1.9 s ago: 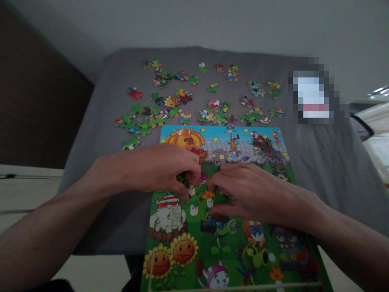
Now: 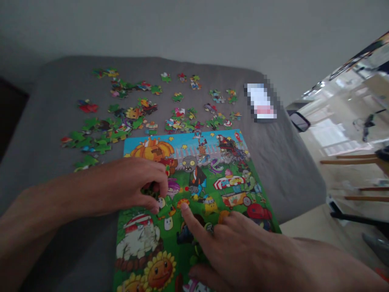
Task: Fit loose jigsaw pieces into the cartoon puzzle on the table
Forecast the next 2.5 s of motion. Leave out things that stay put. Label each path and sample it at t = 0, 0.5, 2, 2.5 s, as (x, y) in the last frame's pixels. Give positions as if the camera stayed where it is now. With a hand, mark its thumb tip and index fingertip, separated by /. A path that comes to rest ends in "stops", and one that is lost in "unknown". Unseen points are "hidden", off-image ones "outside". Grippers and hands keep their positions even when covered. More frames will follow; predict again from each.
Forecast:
green jigsaw piece with white figure: (160, 202) (161, 201) (166, 210) hidden
left hand: (158, 207)/(159, 203) (157, 207)/(164, 195) (165, 208)/(154, 196) (173, 196)/(148, 189)
right hand: (195, 274)/(181, 215) (193, 263)/(182, 214) (175, 217)/(164, 211) (173, 249)/(167, 216)

